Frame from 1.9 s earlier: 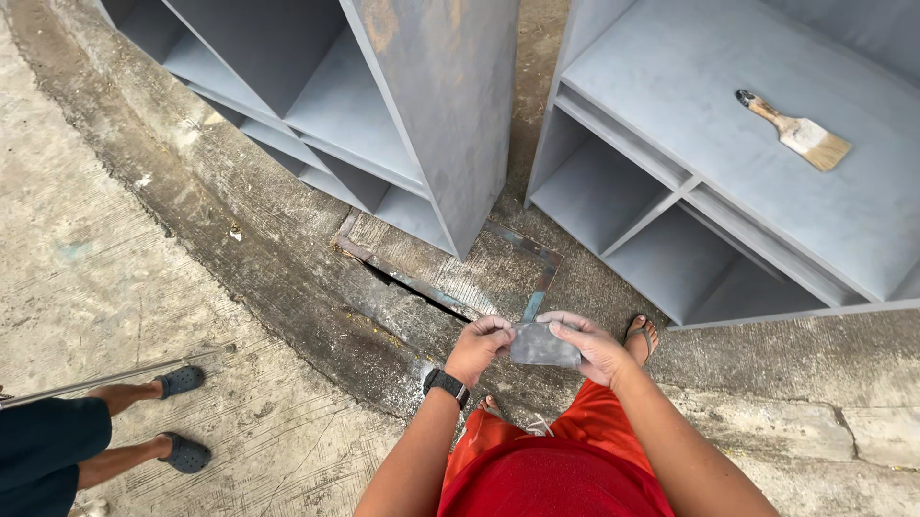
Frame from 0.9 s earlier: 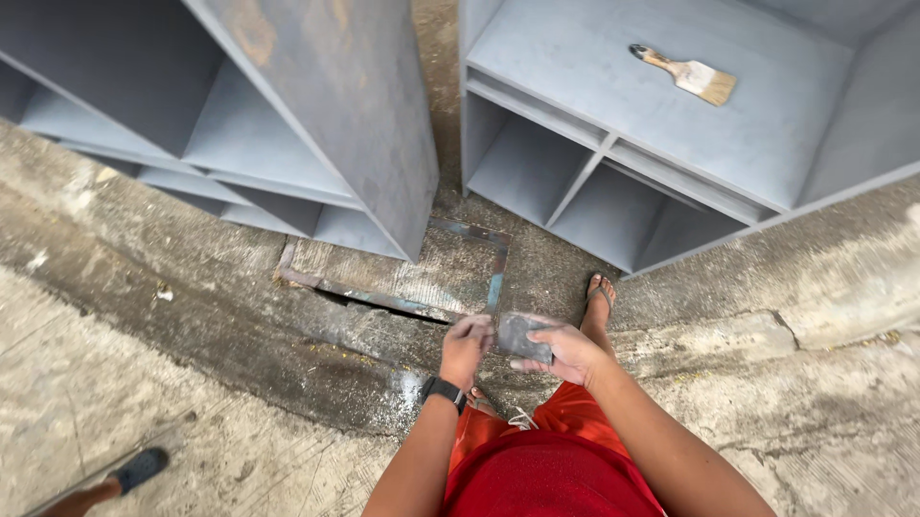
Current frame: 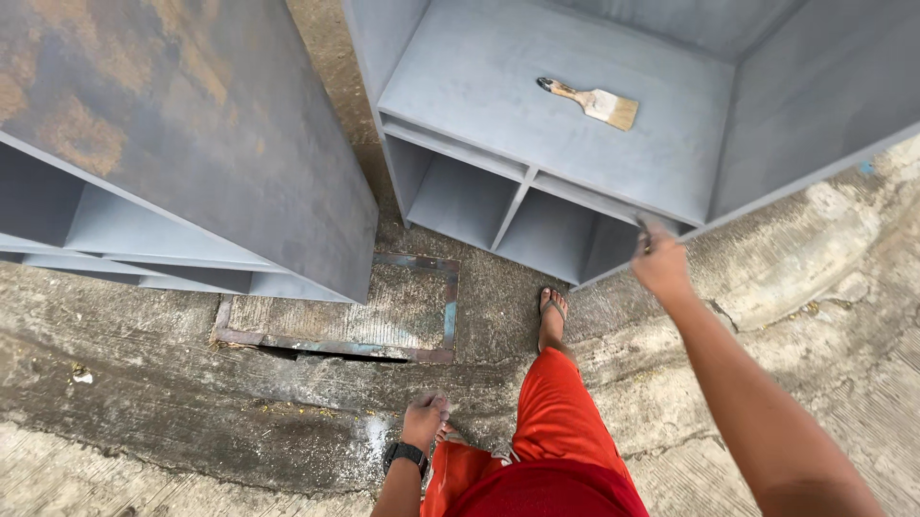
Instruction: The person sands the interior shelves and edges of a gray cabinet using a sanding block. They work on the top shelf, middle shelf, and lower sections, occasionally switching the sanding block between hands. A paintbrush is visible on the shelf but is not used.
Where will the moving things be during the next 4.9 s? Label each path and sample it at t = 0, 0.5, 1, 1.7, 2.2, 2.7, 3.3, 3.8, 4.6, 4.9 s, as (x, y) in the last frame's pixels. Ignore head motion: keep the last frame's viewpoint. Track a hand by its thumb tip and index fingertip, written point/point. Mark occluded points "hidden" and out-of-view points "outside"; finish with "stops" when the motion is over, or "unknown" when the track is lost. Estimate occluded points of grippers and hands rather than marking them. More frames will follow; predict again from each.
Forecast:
gray folded sandpaper: (644, 230) (546, 170) (445, 127) (683, 225) (678, 205) (684, 203) (686, 167) (681, 197) (563, 175) (655, 194)
left hand: (442, 395)/(447, 398) (402, 422)/(409, 422) (427, 428)/(440, 430) (413, 411)/(421, 417) (409, 427)/(409, 421) (437, 402)/(443, 402) (427, 419)/(428, 431) (426, 425)/(432, 436) (440, 419)/(434, 433) (439, 420)/(434, 432)
right hand: (642, 247)/(633, 214) (543, 211)/(538, 162) (454, 159)/(436, 124) (678, 249)/(679, 219) (673, 236)/(677, 203) (679, 228)/(680, 196) (679, 202)/(668, 159) (665, 225)/(668, 203) (588, 211)/(552, 168) (641, 227)/(647, 199)

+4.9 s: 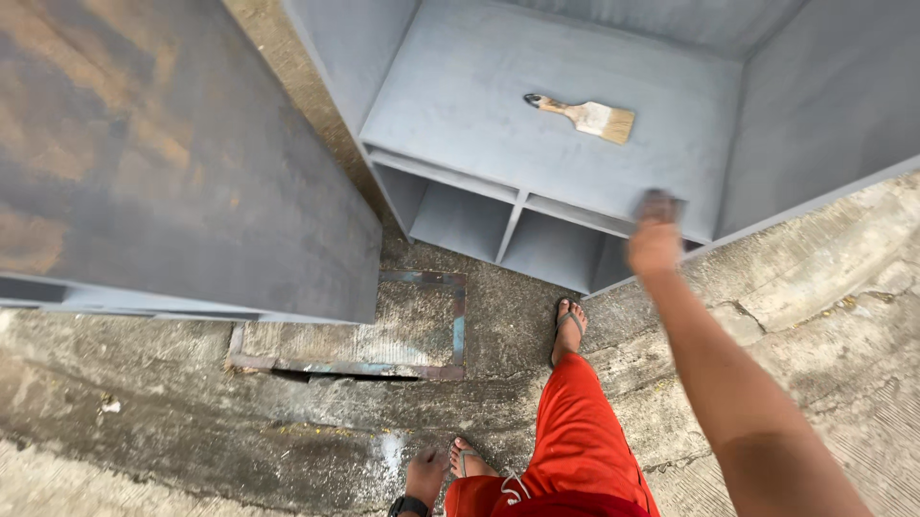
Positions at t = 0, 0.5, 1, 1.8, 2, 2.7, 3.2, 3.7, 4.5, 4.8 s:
gray folded sandpaper: (658, 205) (682, 219) (625, 201) (459, 168) (524, 168) (493, 160) (373, 122) (549, 182) (446, 151) (648, 228)
left hand: (444, 449)/(439, 463) (455, 432)/(464, 441) (446, 456)/(445, 471) (448, 451)/(456, 454) (449, 445)/(454, 460) (428, 455)/(435, 467) (455, 422)/(462, 431) (420, 379)/(427, 382) (430, 455)/(441, 463) (398, 424)/(409, 432)
right hand: (645, 241)/(650, 210) (677, 253)/(670, 203) (618, 239)/(613, 202) (490, 205)/(453, 159) (538, 212)/(510, 157) (485, 195)/(480, 148) (403, 157)/(361, 126) (555, 214)/(529, 178) (457, 185)/(430, 149) (635, 261)/(625, 227)

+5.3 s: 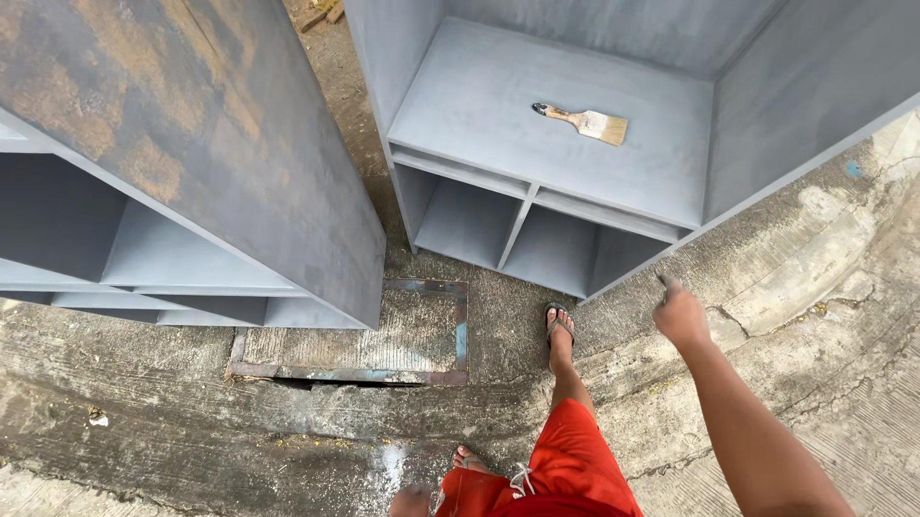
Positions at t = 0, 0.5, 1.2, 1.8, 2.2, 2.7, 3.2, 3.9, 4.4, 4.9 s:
gray folded sandpaper: (666, 284) (651, 240) (554, 222) (550, 216) (548, 213) (557, 211) (558, 219) (556, 221) (547, 214) (643, 238)
left hand: (427, 486)/(432, 501) (422, 477)/(422, 487) (447, 456)/(449, 459) (440, 489)/(444, 501) (446, 456)/(447, 457) (449, 472)/(451, 476) (457, 467)/(461, 481) (462, 455)/(467, 466) (463, 441)/(465, 454) (461, 434)/(464, 446)
right hand: (672, 317)/(663, 278) (647, 264)/(641, 231) (557, 244)/(547, 209) (548, 241)/(553, 199) (553, 229)/(547, 200) (554, 236)/(551, 203) (559, 236)/(552, 202) (554, 230)/(548, 201) (551, 229)/(546, 203) (646, 246)/(633, 223)

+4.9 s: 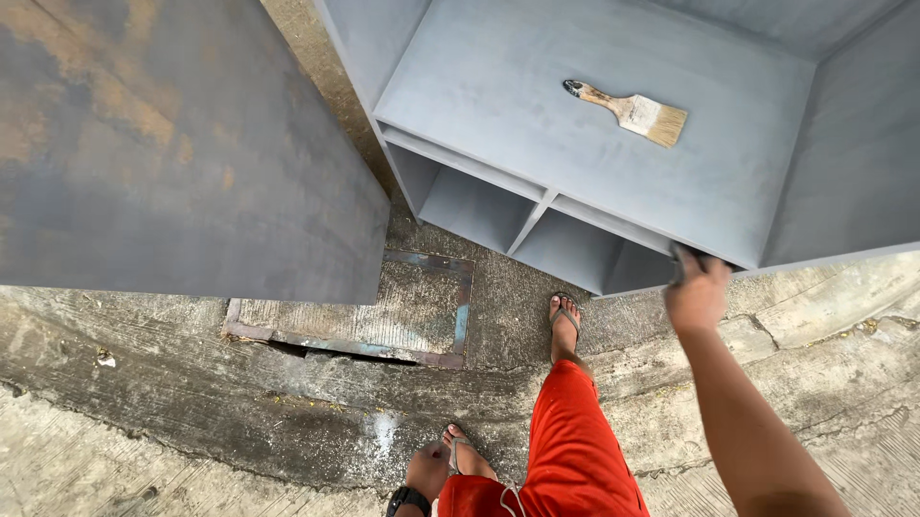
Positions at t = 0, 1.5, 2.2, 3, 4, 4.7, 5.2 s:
gray folded sandpaper: (683, 264) (498, 258) (487, 247) (478, 188) (389, 150) (390, 143) (396, 150)
left hand: (444, 448)/(446, 461) (480, 247)/(489, 246) (478, 232)/(486, 231) (491, 193)/(460, 178) (416, 156)/(376, 149) (414, 156)/(371, 137) (397, 167)/(391, 146)
right hand: (684, 275)/(673, 244) (526, 208)/(509, 176) (497, 177)/(476, 150) stops

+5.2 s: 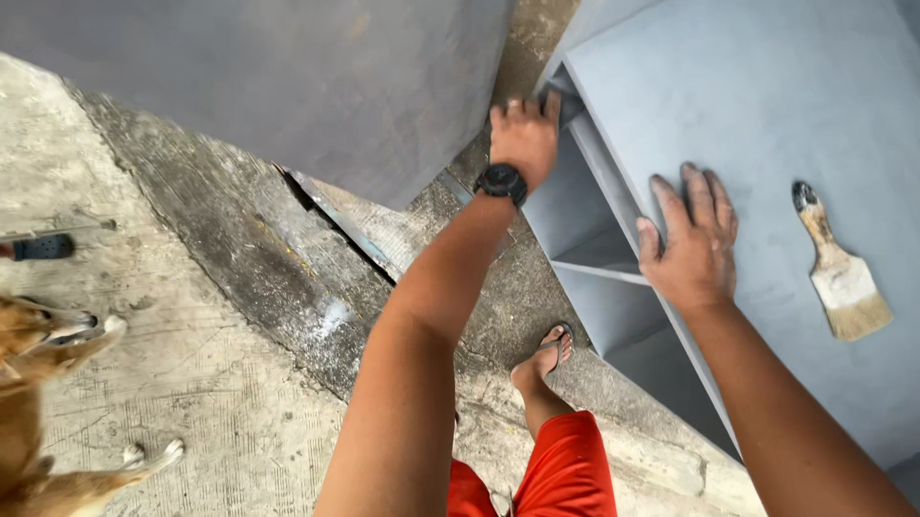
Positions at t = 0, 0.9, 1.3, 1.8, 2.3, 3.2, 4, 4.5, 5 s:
gray folded sandpaper: (561, 103) (434, 417) (427, 402) (399, 376) (402, 361) (408, 406) (424, 419) (460, 436) (486, 454)
wooden-handled paintbrush: (837, 266) (839, 250) (781, 248) (558, 130) (589, 181) (649, 278) (670, 348) (706, 366) (726, 434)
left hand: (547, 123)/(560, 94) (440, 421)/(444, 408) (424, 416)/(431, 392) (396, 392)/(405, 369) (399, 379)/(406, 359) (405, 418)/(414, 403) (422, 433)/(430, 413) (460, 451)/(469, 427) (488, 474)/(499, 447)
right hand: (647, 225)/(658, 182) (827, 273)/(853, 242) (761, 246)/(757, 234) (563, 135)/(550, 129) (600, 194)/(587, 174) (647, 294)/(639, 269) (663, 355)/(666, 344) (681, 384)/(688, 369) (703, 455)/(712, 440)

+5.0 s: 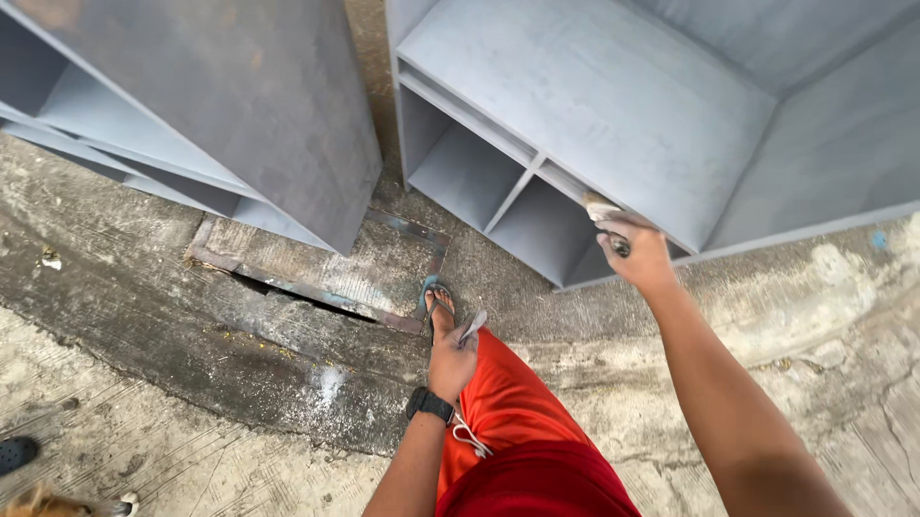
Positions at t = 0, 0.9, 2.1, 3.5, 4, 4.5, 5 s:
gray folded sandpaper: (471, 329) (494, 322) (427, 346) outside outside outside outside
wooden-handled paintbrush: (607, 223) (666, 281) (543, 211) outside outside outside outside
left hand: (479, 338)/(479, 322) (503, 328)/(501, 322) (434, 354)/(435, 343) outside outside outside outside
right hand: (605, 247)/(605, 236) (657, 284)/(653, 277) (543, 219)/(541, 213) outside outside outside outside

